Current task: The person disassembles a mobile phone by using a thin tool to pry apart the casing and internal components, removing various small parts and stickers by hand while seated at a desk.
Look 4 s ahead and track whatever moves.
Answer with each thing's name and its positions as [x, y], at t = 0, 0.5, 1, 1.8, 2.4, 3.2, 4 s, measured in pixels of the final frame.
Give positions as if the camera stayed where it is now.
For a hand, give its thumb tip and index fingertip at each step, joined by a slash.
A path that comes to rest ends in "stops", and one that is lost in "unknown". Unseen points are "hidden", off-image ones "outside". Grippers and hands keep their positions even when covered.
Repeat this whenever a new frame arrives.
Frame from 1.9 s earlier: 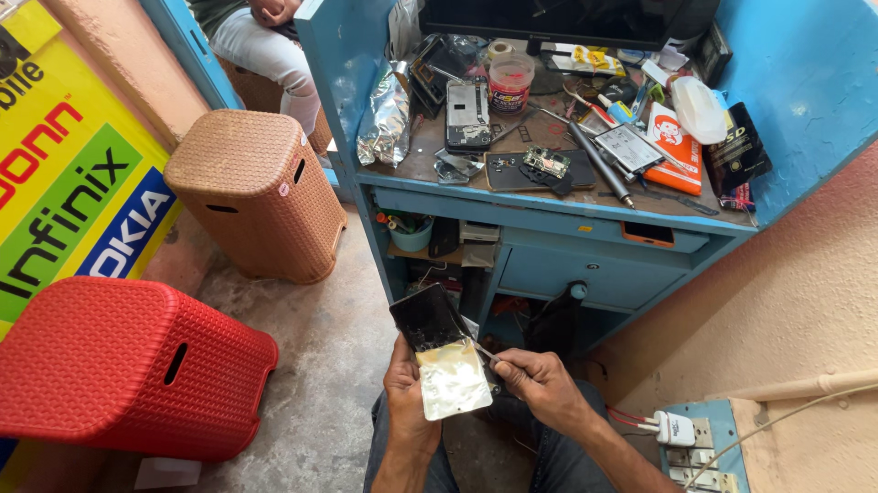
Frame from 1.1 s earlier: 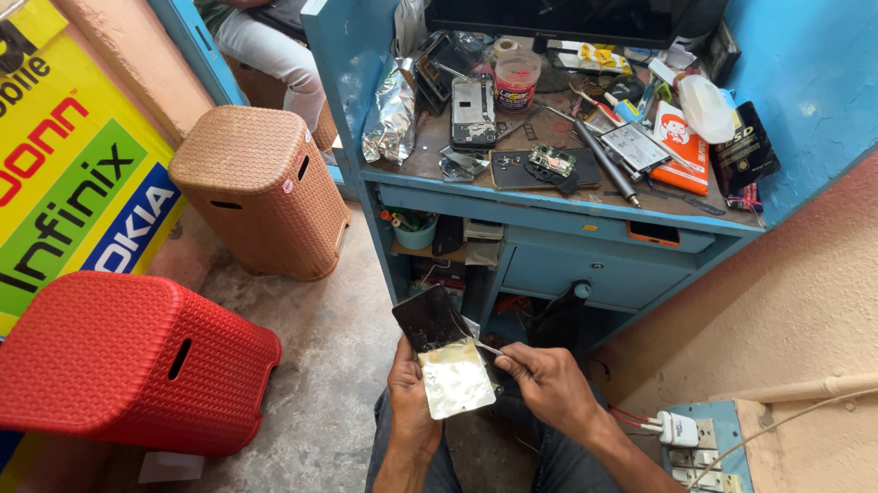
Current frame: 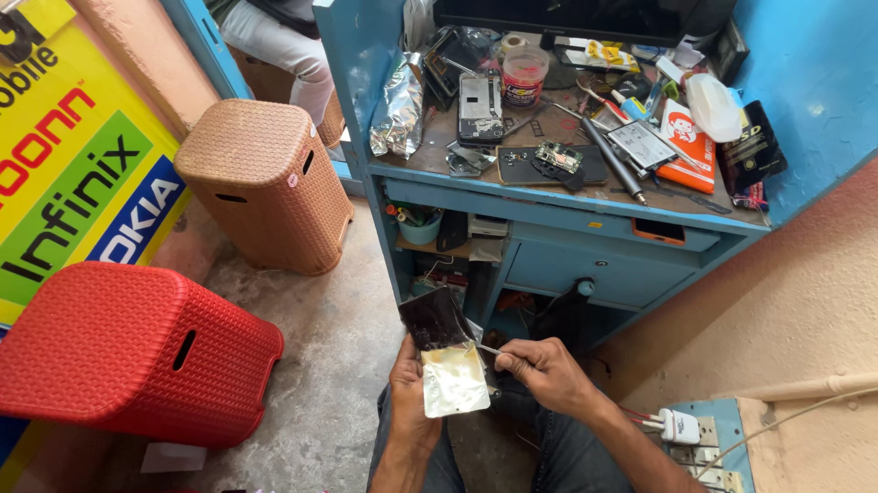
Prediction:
opened black phone with peeling silver foil: [446, 352] [451, 349] [452, 343] [458, 338] [459, 345] [469, 346] [461, 347]
left hand: [447, 356]/[435, 318] [456, 360]/[435, 319] [455, 351]/[442, 323] [467, 346]/[453, 329] [472, 350]/[455, 331] [485, 350]/[465, 333] [462, 345]/[453, 333]
right hand: [496, 360]/[497, 367] [491, 353]/[489, 358] [487, 348]/[489, 352] [493, 345]/[488, 341] [498, 347]/[497, 348] [511, 359]/[515, 356] [501, 361]/[504, 355]

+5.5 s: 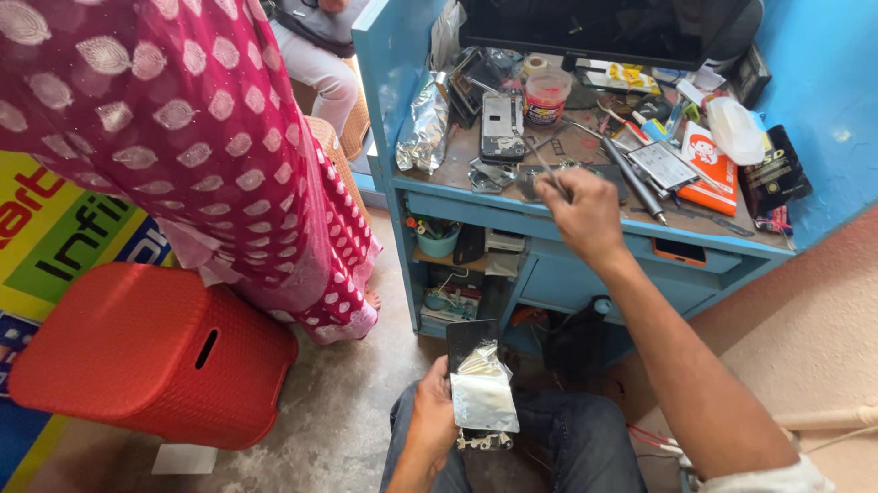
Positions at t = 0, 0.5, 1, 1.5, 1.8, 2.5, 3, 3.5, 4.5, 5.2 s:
opened black phone with peeling silver foil: [480, 385] [466, 358] [456, 348] [460, 360] [462, 365] [470, 368] [472, 363] [453, 356] [441, 363] [445, 363]
thin metal pry tool: [549, 173] [504, 159] [498, 363] [494, 344] [493, 349] [482, 350] [489, 342] [489, 331] [477, 352] [486, 347]
left hand: [490, 389]/[478, 357] [461, 354]/[467, 332] [445, 345]/[449, 318] [470, 372]/[453, 336] [473, 378]/[454, 342] [481, 382]/[463, 351] [484, 377]/[464, 346] [465, 368]/[450, 335] [461, 378]/[439, 344] [470, 377]/[448, 346]
right hand: [539, 186]/[539, 181] [491, 174]/[498, 157] [513, 378]/[508, 354] [484, 352]/[487, 335] [490, 364]/[492, 336] [491, 372]/[496, 344] [492, 363]/[500, 344] [497, 360]/[502, 329] [501, 391]/[490, 355] [479, 389]/[485, 361]

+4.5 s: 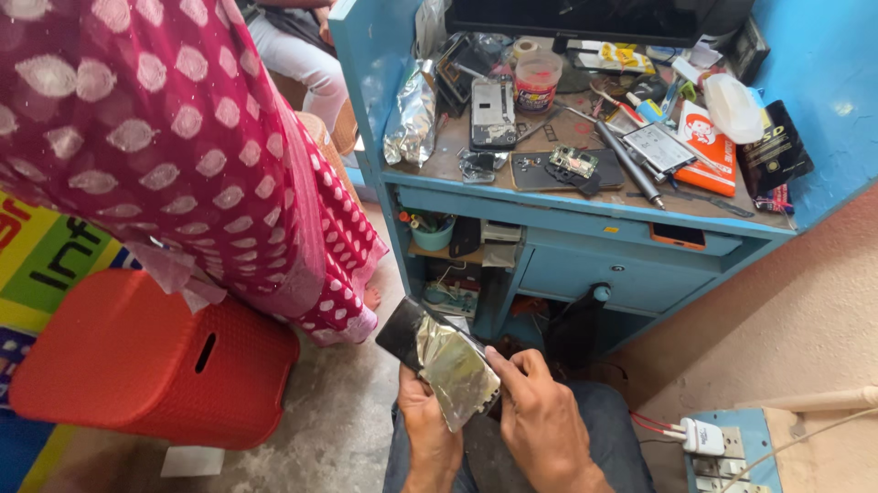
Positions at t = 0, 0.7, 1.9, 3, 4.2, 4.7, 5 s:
opened black phone with peeling silver foil: [440, 357] [445, 357] [453, 323] [466, 206] [462, 211] [442, 229] [437, 229]
thin metal pry tool: [476, 345] [485, 340] [482, 297] [500, 175] [479, 170] [483, 147] [485, 133]
left hand: [462, 372]/[438, 339] [471, 370]/[448, 340] [472, 336]/[447, 307] [467, 214]/[463, 193] [465, 226]/[460, 198] [434, 240]/[437, 215] [433, 242]/[435, 216]
right hand: [503, 383]/[489, 348] [480, 382]/[484, 354] [482, 327]/[485, 302] [505, 182]/[511, 175] [486, 186]/[489, 187] [489, 167]/[494, 163] [486, 156]/[488, 153]

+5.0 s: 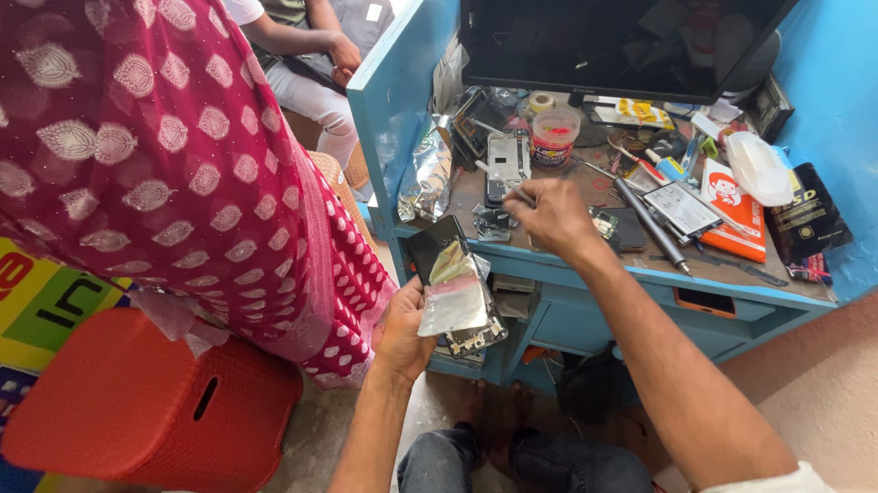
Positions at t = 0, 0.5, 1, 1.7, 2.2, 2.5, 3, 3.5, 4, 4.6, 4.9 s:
opened black phone with peeling silver foil: [454, 285] [458, 285] [460, 285] [455, 283] [462, 295] [471, 312] [478, 349] [487, 364] [494, 372] [496, 375] [496, 390]
thin metal pry tool: [506, 185] [474, 242] [480, 229] [527, 187] [514, 171] [491, 249] [500, 338] [507, 354] [513, 366] stops
left hand: [450, 299]/[453, 269] [464, 305]/[454, 273] [464, 303]/[457, 271] [457, 301]/[453, 268] [465, 311]/[461, 280] [469, 322]/[469, 294] [477, 352]/[478, 333] [486, 370]/[489, 350] [495, 378]/[500, 361] [497, 382]/[500, 366] [497, 393]/[508, 376]
right hand: [507, 208]/[508, 204] [464, 259]/[473, 250] [477, 243]/[488, 254] [509, 196]/[508, 202] [509, 195]/[514, 189] [515, 267]/[510, 256] [517, 353]/[518, 339] [514, 363]/[525, 362] [519, 372]/[525, 372] [523, 375]/[531, 373] [530, 379]/[537, 378]

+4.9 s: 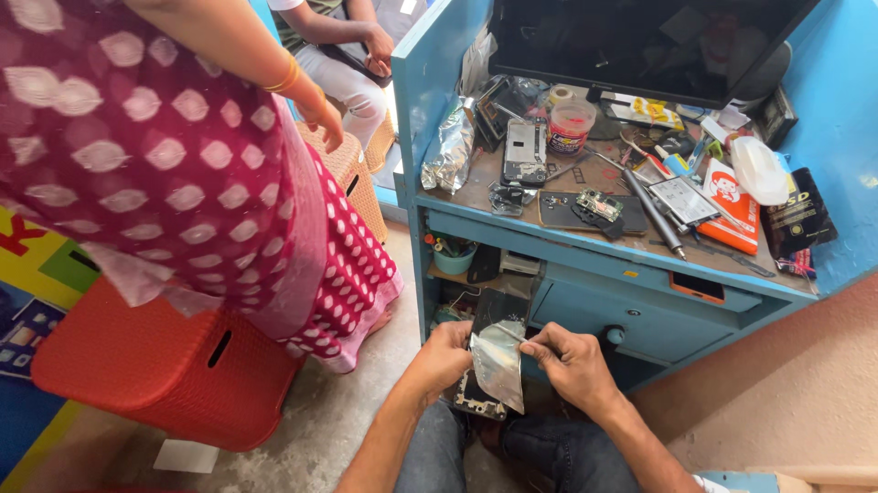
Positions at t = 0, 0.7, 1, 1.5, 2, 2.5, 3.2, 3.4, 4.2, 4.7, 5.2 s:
opened black phone with peeling silver foil: [492, 353] [494, 350] [487, 347] [508, 312] [533, 269] [528, 237] [578, 206] [592, 204] [568, 220] [575, 224] [576, 222]
thin metal pry tool: [514, 337] [507, 344] [503, 340] [542, 292] [582, 235] [578, 199] [622, 166] [638, 164] [604, 172] stops
left hand: [494, 356]/[505, 341] [485, 345]/[472, 343] [475, 350]/[470, 346] [505, 324]/[511, 294] [499, 264]/[483, 237] [509, 212]/[502, 218] [484, 153]/[482, 164] [470, 175]/[473, 179] [550, 197]/[555, 153] [539, 188]/[548, 166] [533, 182]/[556, 152]
right hand: [525, 346]/[532, 346] [515, 355]/[524, 367] [513, 350]/[524, 363] [543, 307]/[528, 313] [548, 266]/[543, 261] [544, 231]/[543, 230] [592, 197]/[586, 199] [608, 194]/[601, 193] [582, 209]/[572, 205] stops

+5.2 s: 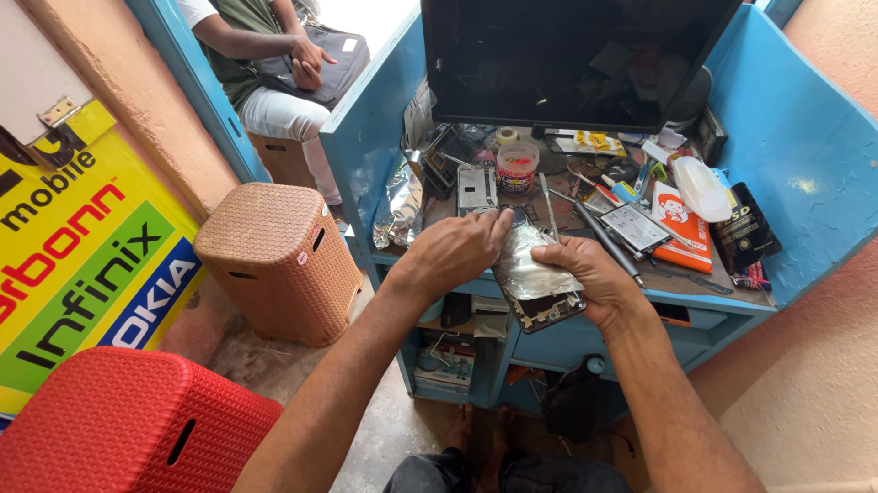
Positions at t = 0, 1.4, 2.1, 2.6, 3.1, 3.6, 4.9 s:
thin metal pry tool: [550, 210] [541, 208] [544, 208] [538, 209] [542, 210] [539, 210] [572, 197]
left hand: [485, 234]/[503, 202] [496, 228]/[488, 233] [505, 240]/[488, 236] [500, 239]/[496, 244] [491, 228]/[486, 232] [479, 212]/[484, 211] [513, 219]/[494, 203]
right hand: [539, 249]/[529, 249] [529, 247]/[526, 249] [534, 248]/[531, 250] [526, 248]/[526, 252] [529, 248]/[526, 251] [533, 252]/[527, 253] [552, 241]/[547, 237]

